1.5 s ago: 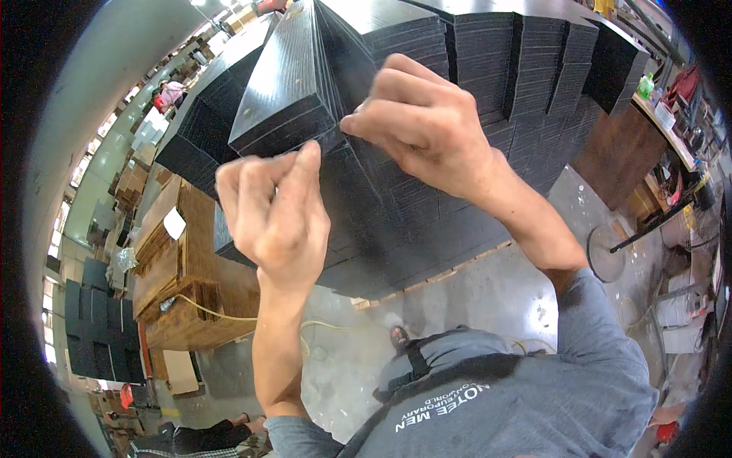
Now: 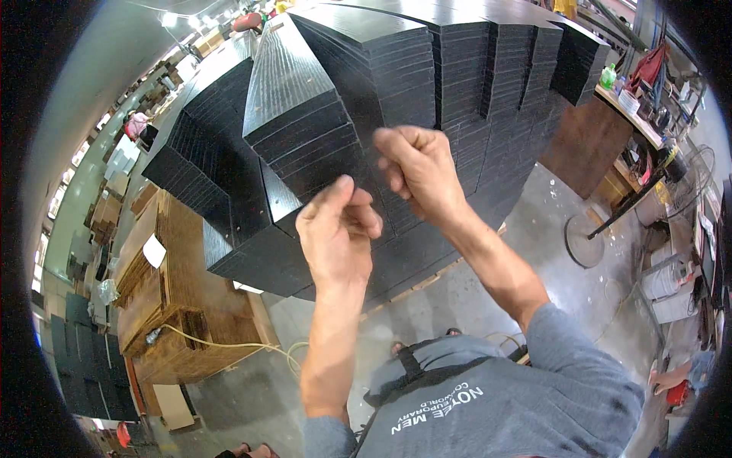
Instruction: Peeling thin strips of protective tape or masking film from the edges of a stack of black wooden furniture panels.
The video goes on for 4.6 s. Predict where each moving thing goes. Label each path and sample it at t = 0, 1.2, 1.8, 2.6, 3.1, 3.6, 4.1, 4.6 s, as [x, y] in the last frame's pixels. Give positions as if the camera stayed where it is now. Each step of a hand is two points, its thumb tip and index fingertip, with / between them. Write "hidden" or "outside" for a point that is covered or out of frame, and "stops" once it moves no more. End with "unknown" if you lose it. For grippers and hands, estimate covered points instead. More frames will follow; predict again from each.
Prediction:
thin dark scraper blade: [363, 164] [359, 168] [344, 158] [364, 186] [363, 183] [361, 180] [349, 173] [370, 201]
left hand: [337, 179]/[354, 194] [336, 176]/[349, 198] [321, 170]/[335, 198] [341, 192]/[353, 214] [341, 190]/[353, 217] [339, 190]/[351, 218] [332, 183]/[347, 212] [347, 206]/[358, 234]
right hand: [376, 127]/[378, 163] [379, 132]/[378, 169] [373, 130]/[372, 169] [382, 155]/[383, 189] [379, 152]/[379, 187] [380, 154]/[384, 190] [375, 142]/[375, 179] [387, 172]/[390, 206]

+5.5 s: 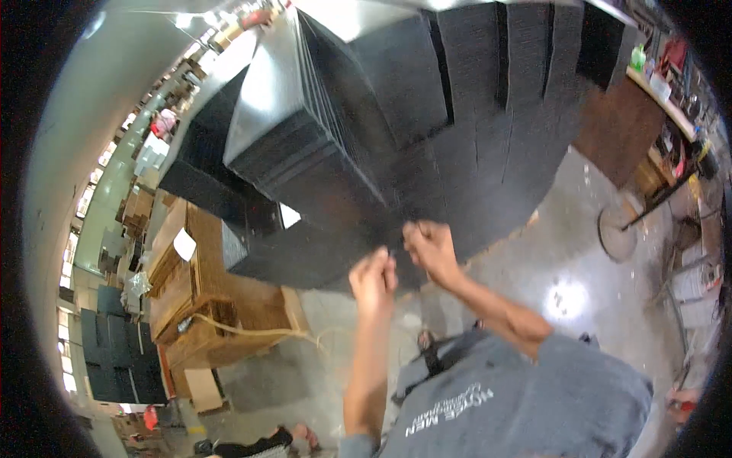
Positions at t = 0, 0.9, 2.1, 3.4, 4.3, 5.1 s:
thin dark scraper blade: [397, 245] [211, 221] [221, 191] [236, 206] [260, 241] [323, 95]
left hand: [382, 241]/[386, 256] [229, 226]/[239, 215] [242, 198]/[245, 187] [252, 205]/[251, 189] [275, 249]/[264, 233] [315, 130]/[307, 97]
right hand: [404, 213]/[409, 237] [337, 154]/[346, 105] [334, 138]/[333, 114] [324, 136]/[321, 98] [310, 63]/[283, 50] [315, 65]/[294, 70]

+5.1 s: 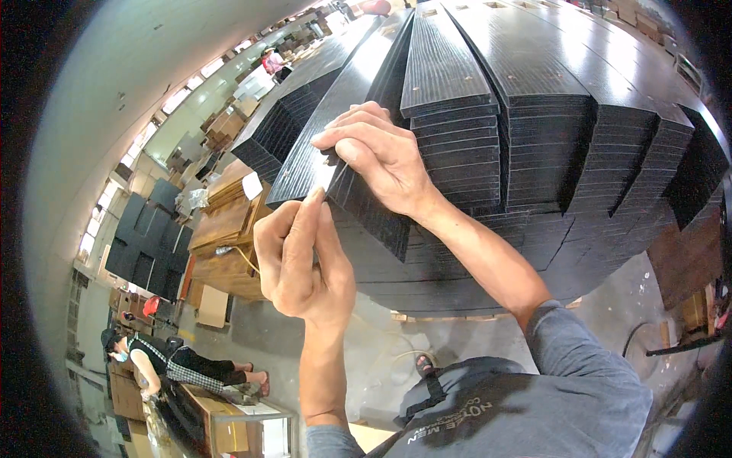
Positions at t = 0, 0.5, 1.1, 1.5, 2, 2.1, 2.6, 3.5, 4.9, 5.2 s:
thin dark scraper blade: [333, 183] [333, 183] [348, 203] [361, 210] [327, 169] [328, 164] [383, 234] [318, 199] [310, 259] [329, 231]
left hand: [322, 208]/[313, 189] [321, 210]/[317, 194] [327, 228]/[329, 213] [338, 230]/[342, 216] [314, 199]/[312, 179] [315, 197]/[316, 180] [352, 255]/[363, 234] [305, 226]/[293, 209] [312, 273]/[303, 262] [318, 247]/[313, 238]
right hand: [339, 146]/[326, 142] [339, 147]/[325, 144] [338, 150]/[322, 147] [341, 142]/[323, 140] [330, 131]/[318, 129] [329, 131]/[314, 129] [330, 144]/[315, 137] [351, 178]/[325, 156] [359, 221]/[361, 173] [372, 233]/[381, 203]

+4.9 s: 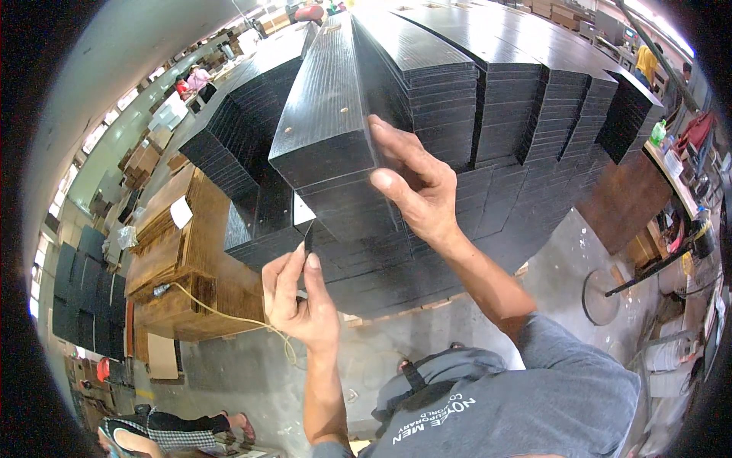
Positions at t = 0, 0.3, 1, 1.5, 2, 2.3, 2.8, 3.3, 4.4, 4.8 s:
thin dark scraper blade: [309, 240] [354, 186] [376, 189] [378, 197] [375, 189] [396, 236] [391, 216] [389, 214] [399, 238] [389, 232]
left hand: [312, 258]/[302, 245] [334, 212]/[340, 193] [355, 211]/[364, 187] [358, 211]/[371, 192] [357, 207]/[369, 189] [381, 251]/[389, 234] [385, 223]/[397, 233] [381, 224]/[396, 239] [396, 251]/[405, 262] [373, 238]/[379, 260]
right hand: [372, 180]/[375, 128] [395, 186]/[397, 156] [388, 162]/[384, 196] [392, 166]/[388, 202] [391, 164]/[385, 198] [404, 210]/[402, 236] [393, 169]/[411, 205] [388, 170]/[405, 205] [398, 213]/[414, 239] [404, 216]/[413, 244]

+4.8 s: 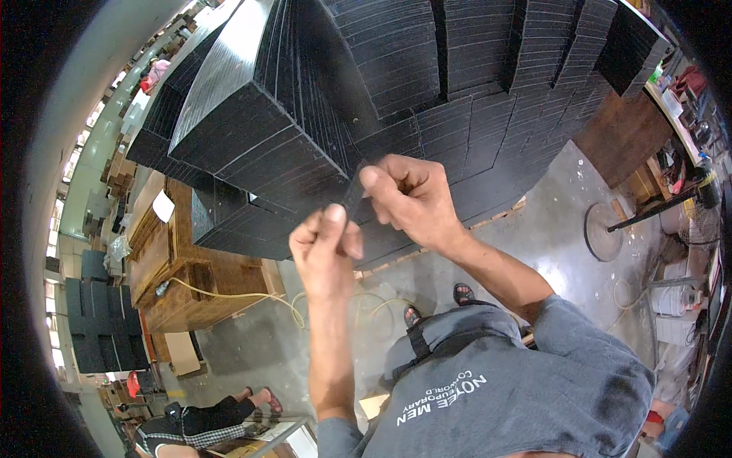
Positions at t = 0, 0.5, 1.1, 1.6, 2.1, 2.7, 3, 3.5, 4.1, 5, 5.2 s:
thin dark scraper blade: [352, 195] [361, 256] [376, 279] [380, 281] [377, 285] [374, 285] [373, 286] [370, 290] [342, 263] [322, 208] [312, 175]
left hand: [334, 205]/[346, 229] [355, 264]/[362, 273] [367, 288]/[374, 293] [372, 291]/[376, 295] [369, 291]/[373, 300] [372, 291]/[371, 301] [370, 293]/[370, 302] [364, 296]/[367, 303] [332, 278]/[339, 293] [319, 240]/[301, 222] [297, 214]/[282, 200]
right hand: [366, 173]/[383, 205] [380, 203]/[384, 164] [336, 197]/[348, 131] [321, 186]/[334, 109] [302, 163]/[312, 101] [294, 135]/[294, 88] [256, 135]/[273, 51] [259, 102]/[244, 73] [335, 99]/[329, 87] [304, 230]/[302, 206] [309, 129]/[285, 109]

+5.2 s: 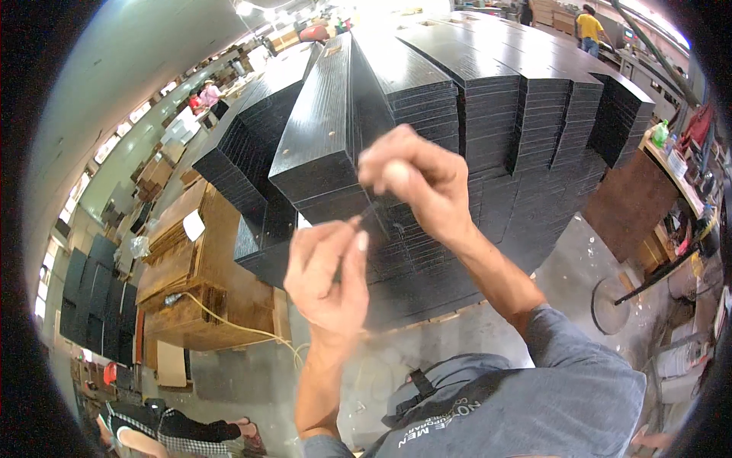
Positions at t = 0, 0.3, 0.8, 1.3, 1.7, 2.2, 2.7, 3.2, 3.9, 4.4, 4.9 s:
thin dark scraper blade: [368, 213] [344, 148] [352, 143] [345, 140] [349, 148] [311, 266] [271, 247] [293, 205] [285, 199] [286, 197] [278, 206]
stack of narrow black panels: [321, 149] [321, 149] [321, 149] [321, 149] [321, 149] [328, 149] [312, 157] [290, 162] [295, 151] [285, 153] [288, 158]
left hand: [353, 236]/[348, 224] [335, 172]/[332, 147] [339, 171]/[344, 147] [330, 165]/[336, 146] [334, 178]/[343, 150] [317, 274]/[310, 263] [273, 256]/[266, 244] [289, 212]/[288, 197] [278, 207]/[281, 192] [280, 205]/[283, 186] [272, 216]/[275, 199]
right hand: [375, 184]/[363, 169] [357, 144]/[340, 122] [353, 147]/[341, 127] [350, 145]/[340, 127] [358, 149]/[348, 129] [347, 173]/[346, 132] [355, 158]/[347, 127] [357, 171]/[365, 133] [350, 156]/[356, 134] [352, 157]/[356, 136] [362, 165]/[363, 148]

